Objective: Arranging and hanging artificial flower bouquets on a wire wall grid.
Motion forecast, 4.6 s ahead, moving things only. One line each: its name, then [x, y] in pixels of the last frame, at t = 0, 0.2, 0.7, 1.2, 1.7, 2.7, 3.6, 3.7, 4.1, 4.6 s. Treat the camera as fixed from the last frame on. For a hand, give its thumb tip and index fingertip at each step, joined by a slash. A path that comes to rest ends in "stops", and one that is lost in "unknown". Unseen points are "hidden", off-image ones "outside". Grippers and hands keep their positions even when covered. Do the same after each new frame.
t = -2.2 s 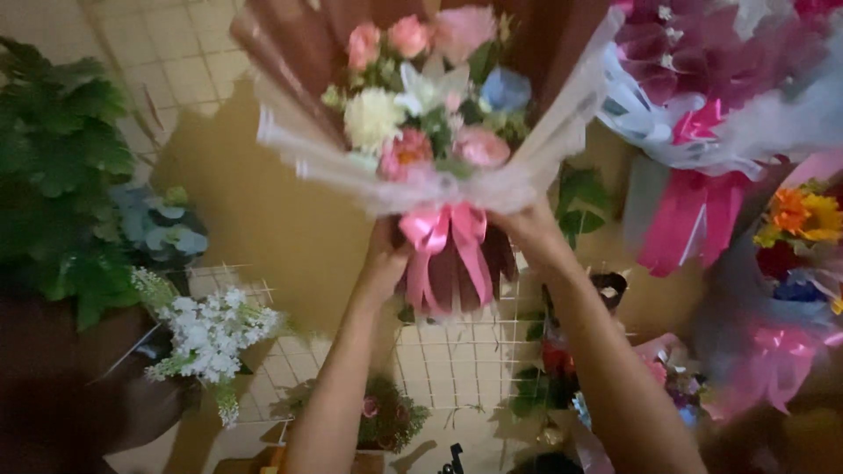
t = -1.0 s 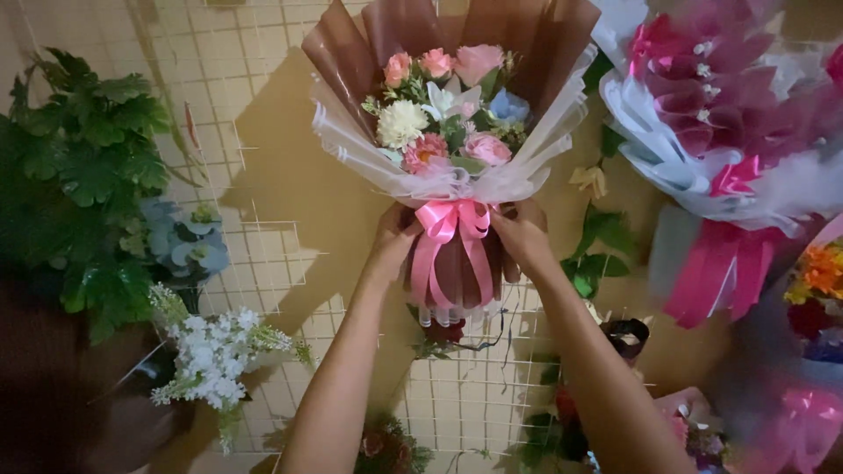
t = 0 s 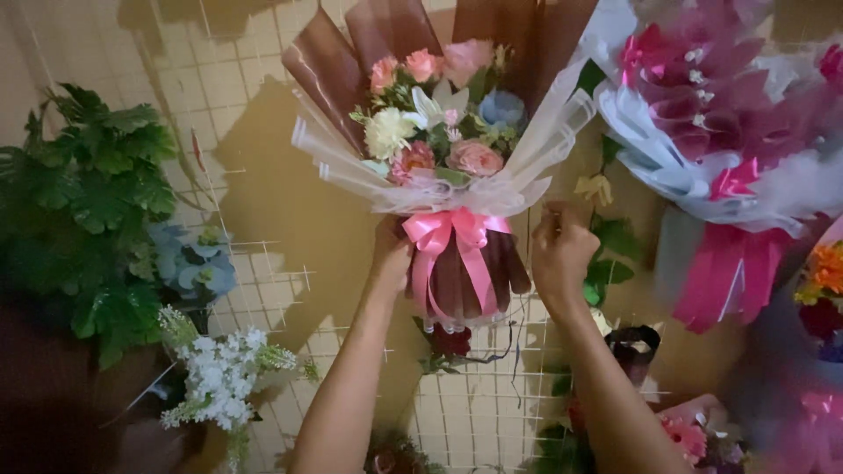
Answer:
thin white tie wire: [532, 226] [535, 220] [541, 210] [534, 223] [542, 221] [512, 257] [459, 256] [462, 251] stops
right hand: [548, 212]/[549, 208] [549, 213]/[550, 212] [553, 207]/[550, 209] [550, 212]/[549, 211] [558, 208]/[551, 207] [515, 249]/[508, 247] [468, 251]/[464, 253] stops

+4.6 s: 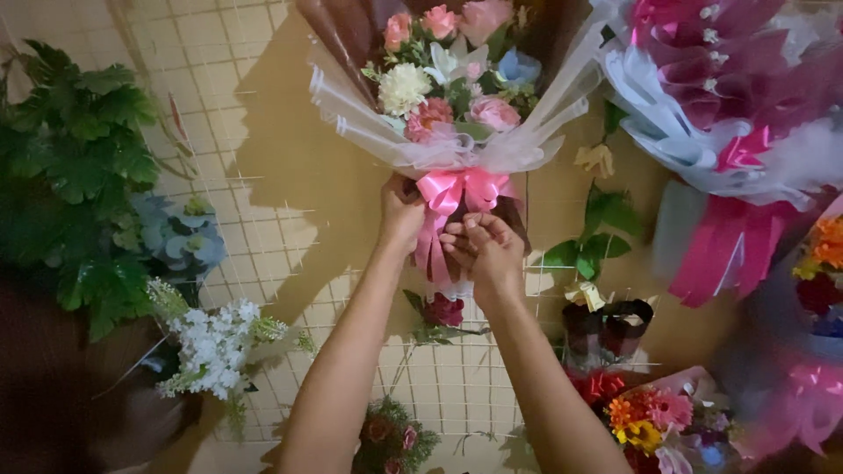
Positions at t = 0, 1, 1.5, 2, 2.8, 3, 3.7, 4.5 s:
brown-wrapped flower bouquet with pink bow: [461, 117] [427, 118] [440, 118] [430, 122] [427, 119] stops
thin white tie wire: [469, 221] [490, 228] [491, 230] [488, 230] [567, 238] [602, 236] [641, 182] [624, 215]
left hand: [437, 181]/[427, 160] [408, 184]/[401, 166] [419, 180]/[412, 162] [417, 186]/[408, 172] [416, 182]/[410, 168] [417, 182]/[412, 167] [416, 182]/[415, 177] [413, 178]/[406, 162]
right hand: [471, 220]/[467, 220] [496, 223]/[491, 224] [496, 223]/[489, 228] [495, 217]/[488, 223] [553, 191]/[542, 193] [562, 172]/[559, 182] [578, 137]/[560, 146] [567, 158]/[547, 155]

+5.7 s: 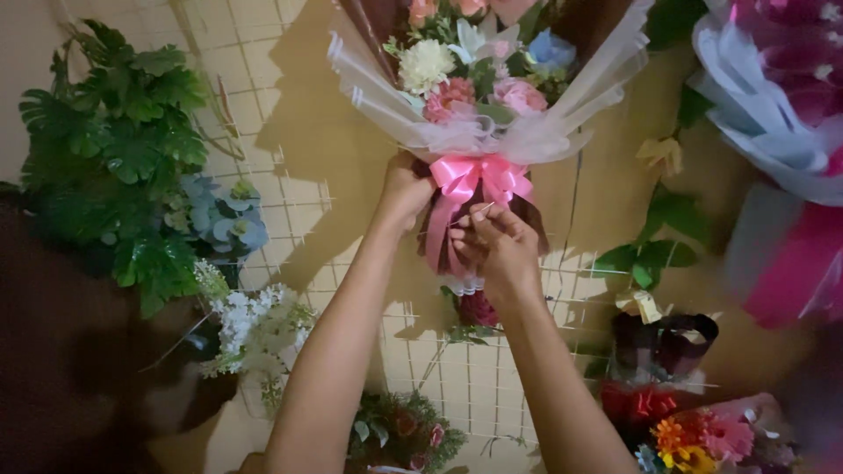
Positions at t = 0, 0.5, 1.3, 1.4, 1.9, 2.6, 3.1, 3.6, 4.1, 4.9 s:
brown-wrapped flower bouquet with pink bow: [482, 100] [495, 108] [508, 104] [507, 105] [509, 116] [516, 111] [493, 101] [488, 103] [485, 109] [480, 108]
thin white tie wire: [483, 209] [471, 205] [453, 195] [450, 194] [440, 188] hidden hidden hidden hidden hidden
left hand: [452, 165]/[448, 146] [467, 163]/[450, 147] [455, 175]/[455, 148] [445, 191]/[457, 162] [422, 200]/[456, 171] [478, 178]/[475, 152] [452, 174]/[453, 144] [453, 176]/[457, 154] [459, 186]/[456, 161] [457, 185]/[454, 161]
right hand: [477, 215]/[475, 212] [478, 204]/[477, 201] [471, 197]/[469, 196] [470, 196]/[467, 191] [471, 202]/[467, 205] [491, 194]/[479, 194] [498, 176]/[481, 190] [492, 181]/[482, 195] [484, 190]/[478, 207] [558, 159]/[549, 149]

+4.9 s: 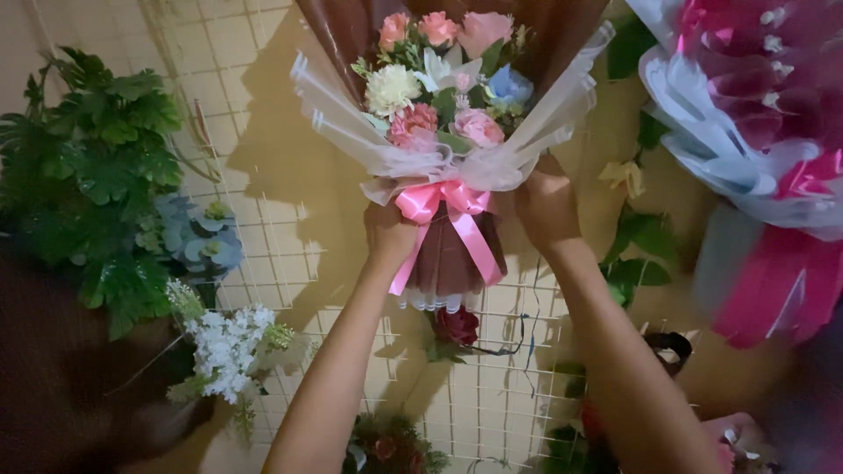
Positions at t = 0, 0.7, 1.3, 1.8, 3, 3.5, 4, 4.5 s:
right hand: [521, 177]/[512, 167] [498, 182]/[499, 159] [510, 176]/[514, 156] [500, 198]/[487, 176] [521, 211]/[520, 186] [535, 199]/[521, 187] [525, 194]/[523, 188] [502, 206]/[497, 196]

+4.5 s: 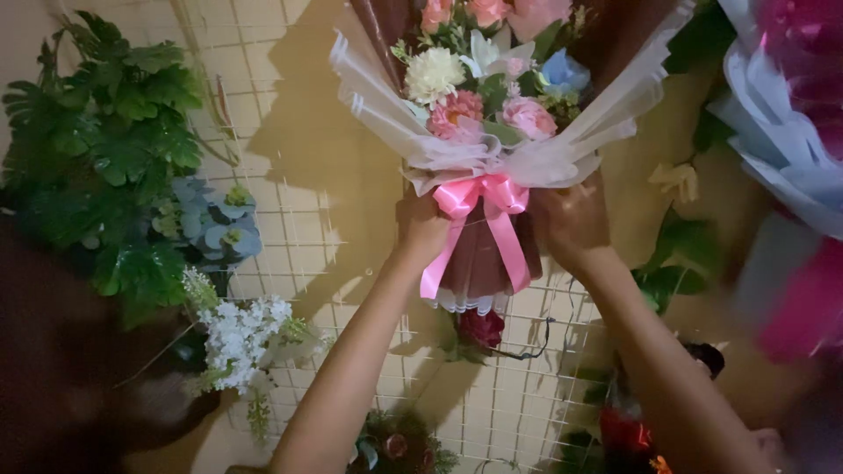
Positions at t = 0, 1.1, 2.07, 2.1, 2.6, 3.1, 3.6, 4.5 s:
brown-wrapped flower bouquet with pink bow: [487, 118] [506, 112] [515, 116] [515, 117] [513, 110] stops
left hand: [458, 196]/[452, 168] [457, 214]/[466, 165] [434, 193]/[463, 176] [441, 184]/[458, 177] [411, 185]/[417, 178] [417, 174]/[416, 182] [398, 181]/[400, 181] [405, 158]/[424, 134]
right hand: [533, 196]/[527, 184] [502, 200]/[528, 165] [510, 195]/[538, 166] [511, 194]/[538, 166] [510, 192]/[535, 164] stops

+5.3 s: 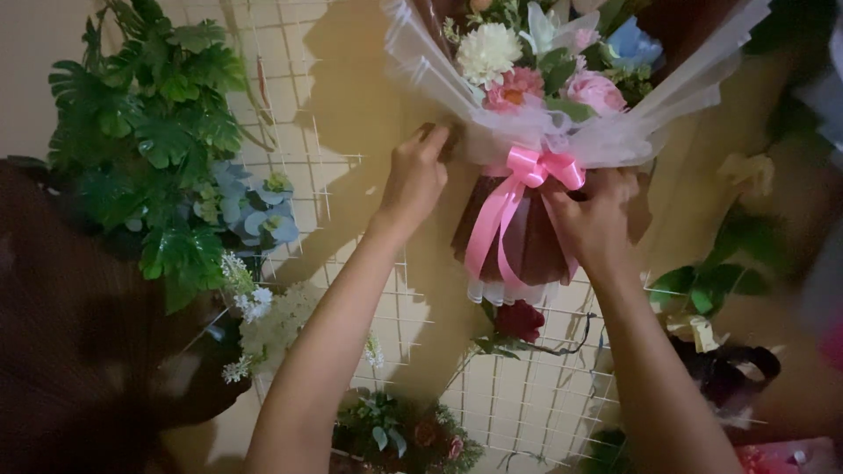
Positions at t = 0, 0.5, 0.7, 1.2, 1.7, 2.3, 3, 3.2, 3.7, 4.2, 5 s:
left hand: [433, 156]/[451, 123] [444, 152]/[456, 130] [452, 151]/[460, 135] [455, 174]/[464, 153] [456, 158]/[461, 145] [458, 148]/[472, 136] [443, 169]/[457, 146] [456, 166]/[467, 143] [470, 161]/[463, 140] [473, 173]/[468, 153] [478, 173]/[480, 159]

